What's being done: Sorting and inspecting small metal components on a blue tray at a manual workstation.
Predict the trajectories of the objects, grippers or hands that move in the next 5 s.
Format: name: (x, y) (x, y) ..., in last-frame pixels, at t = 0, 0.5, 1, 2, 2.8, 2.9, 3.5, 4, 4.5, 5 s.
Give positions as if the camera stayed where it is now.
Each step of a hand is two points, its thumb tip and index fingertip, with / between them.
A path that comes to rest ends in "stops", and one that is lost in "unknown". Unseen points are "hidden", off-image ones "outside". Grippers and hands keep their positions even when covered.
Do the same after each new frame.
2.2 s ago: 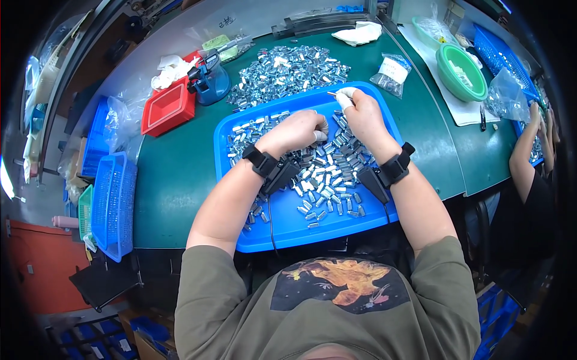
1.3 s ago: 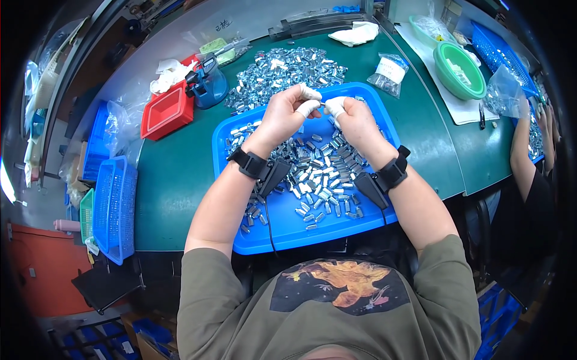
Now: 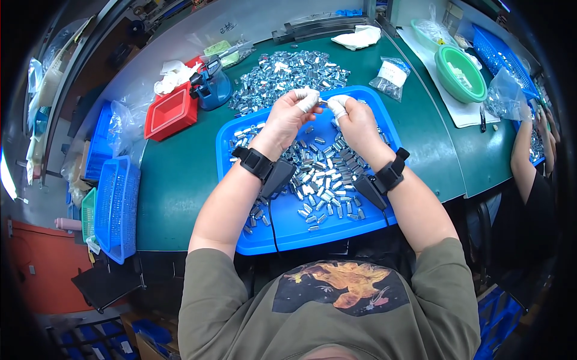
small silver metal sleeve: hidden hidden hidden hidden (307, 91) (305, 90) (324, 105) hidden hidden hidden
left hand: (314, 96)/(316, 94) (320, 105)/(319, 100) (293, 102)/(288, 95) (320, 115)/(322, 107) (316, 112)/(315, 104) (311, 105)/(312, 99) (322, 106)/(323, 102) (289, 84)/(289, 78) (305, 123)/(301, 111) (318, 109)/(322, 104)

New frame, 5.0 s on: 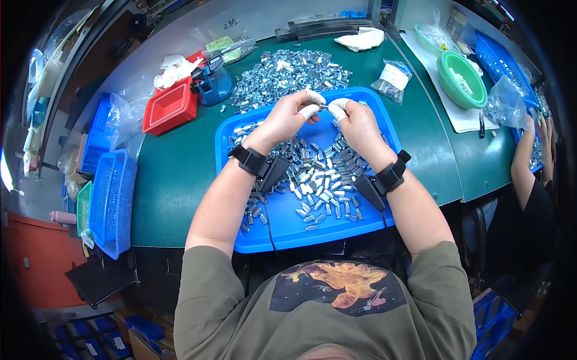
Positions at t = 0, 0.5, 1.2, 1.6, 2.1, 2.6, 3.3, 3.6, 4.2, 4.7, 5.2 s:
thin metal pin gauge: (325, 107) (326, 111) (334, 95) (324, 102) (317, 121) (318, 118) (321, 121) (328, 103) (322, 109) stops
small silver metal sleeve: hidden hidden hidden hidden hidden hidden hidden hidden (305, 103) (318, 110) (318, 107)
left hand: (319, 108)/(323, 104) (319, 111)/(324, 104) (287, 103)/(286, 96) (289, 124)/(287, 117) (293, 132)/(289, 128) (308, 120)/(310, 116) (313, 122)/(315, 115) (283, 86)/(281, 82) (306, 112)/(308, 108) (316, 109)/(318, 107) (311, 103)/(314, 99)
right hand: (333, 108)/(333, 106) (331, 114)/(329, 114) (338, 99)/(340, 99) (330, 104)/(331, 103) (325, 121)/(325, 117) (325, 119)/(323, 115) (326, 120)/(322, 124) (333, 107)/(331, 108) (331, 110)/(329, 107) (330, 111)/(328, 112) (331, 112)/(325, 115)

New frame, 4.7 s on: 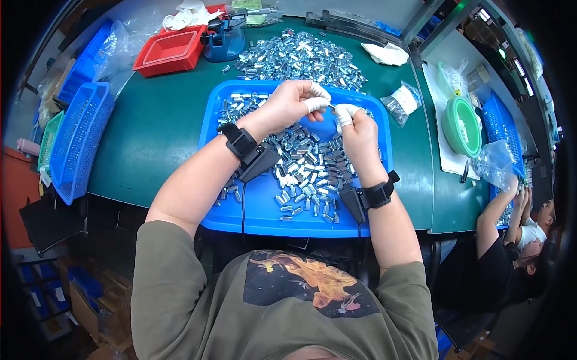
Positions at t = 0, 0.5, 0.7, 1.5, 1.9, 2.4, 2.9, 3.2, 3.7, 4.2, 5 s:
thin metal pin gauge: (333, 106) (332, 105) (340, 100) (327, 111) (329, 110) (336, 101) (330, 104) (329, 105) (332, 106) (344, 98) (329, 108)
small silver metal sleeve: hidden hidden hidden hidden hidden hidden (313, 99) (321, 100) (329, 103) hidden hidden
left hand: (326, 102)/(328, 101) (323, 95)/(326, 91) (294, 58)/(293, 48) (319, 110)/(322, 107) (320, 110)/(324, 107) (297, 66)/(296, 57) (312, 105)/(310, 102) (321, 93)/(325, 94) (327, 103)/(329, 101) (303, 64)/(303, 56) (323, 107)/(327, 103)

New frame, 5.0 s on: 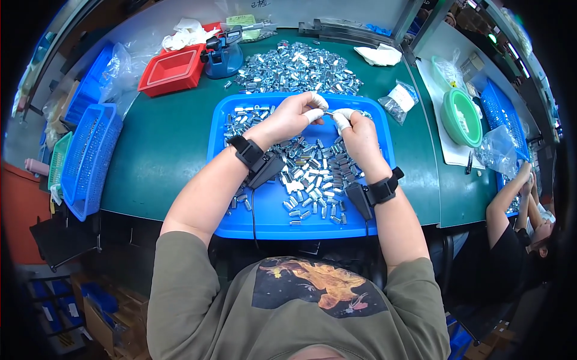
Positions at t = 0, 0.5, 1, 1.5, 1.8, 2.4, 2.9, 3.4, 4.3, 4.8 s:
thin metal pin gauge: (329, 113) (331, 115) (338, 105) (331, 107) (328, 114) (339, 102) (337, 105) (334, 107) (331, 110) (331, 111)
small silver metal sleeve: hidden hidden hidden (314, 103) (326, 113) hidden hidden hidden hidden hidden
left hand: (323, 113)/(326, 109) (323, 114)/(328, 111) (304, 83)/(304, 73) (318, 114)/(319, 109) (322, 114)/(327, 109) (301, 78)/(300, 71) (308, 147)/(313, 135) (309, 123)/(314, 115) (323, 102)/(324, 102) (325, 106)/(328, 103)
right hand: (335, 116)/(334, 117) (337, 119)/(332, 122) (349, 114)/(344, 109) (340, 113)/(338, 110) (333, 116)/(331, 117) (344, 108)/(341, 108) (343, 111)/(343, 109) (341, 111)/(341, 108) (337, 113)/(336, 110) (337, 116)/(330, 114)

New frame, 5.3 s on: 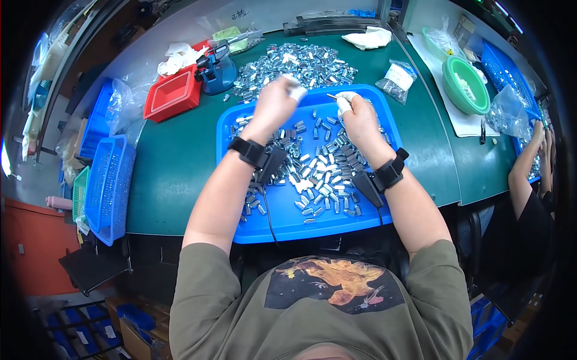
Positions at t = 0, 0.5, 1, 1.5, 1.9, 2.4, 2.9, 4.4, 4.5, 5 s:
thin metal pin gauge: (332, 96) (324, 105) (324, 109) (330, 96) (320, 108) (321, 114) (330, 97) (336, 88) (335, 91) (322, 106)
small silver metal sleeve: hidden hidden hidden hidden (306, 119) (317, 113) hidden hidden hidden hidden
left hand: (298, 89)/(289, 80) (314, 107)/(319, 105) (316, 109)/(322, 104) (280, 77)/(281, 67) (305, 124)/(304, 116) (315, 119)/(316, 110) (302, 95)/(305, 87) (291, 81)/(288, 72) (286, 79)/(278, 67) (315, 113)/(315, 108)
right hand: (339, 100)/(338, 99) (331, 107)/(332, 106) (331, 112)/(329, 112) (338, 100)/(337, 101) (329, 109)/(328, 106) (326, 115)/(327, 113) (337, 102)/(337, 102) (342, 96)/(343, 97) (343, 95)/(344, 96) (332, 108)/(332, 106)

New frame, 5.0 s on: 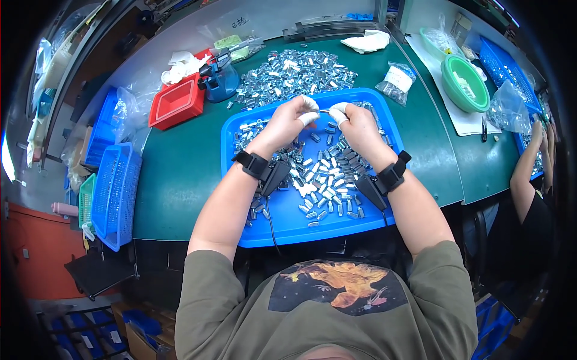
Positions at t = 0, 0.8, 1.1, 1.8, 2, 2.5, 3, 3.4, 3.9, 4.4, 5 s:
thin metal pin gauge: (325, 111) (328, 110) (335, 100) (323, 114) (324, 117) (337, 95) (329, 107) (325, 116) (332, 101) (328, 108) (325, 116)
left hand: (318, 117)/(318, 113) (319, 112)/(321, 105) (289, 87)/(288, 78) (318, 116)/(321, 111) (317, 118)/(319, 113) (296, 87)/(293, 79) (316, 121)/(313, 118) (319, 114)/(320, 110) (299, 90)/(299, 84) (315, 125)/(313, 119) (319, 118)/(323, 111)
right hand: (335, 113)/(335, 110) (334, 112)/(333, 112) (344, 102)/(344, 100) (331, 115)/(331, 113) (330, 118)/(331, 116) (346, 99)/(346, 98) (336, 108)/(337, 107) (330, 116)/(329, 114) (338, 104)/(337, 104) (335, 108)/(335, 107) (331, 117)/(331, 115)

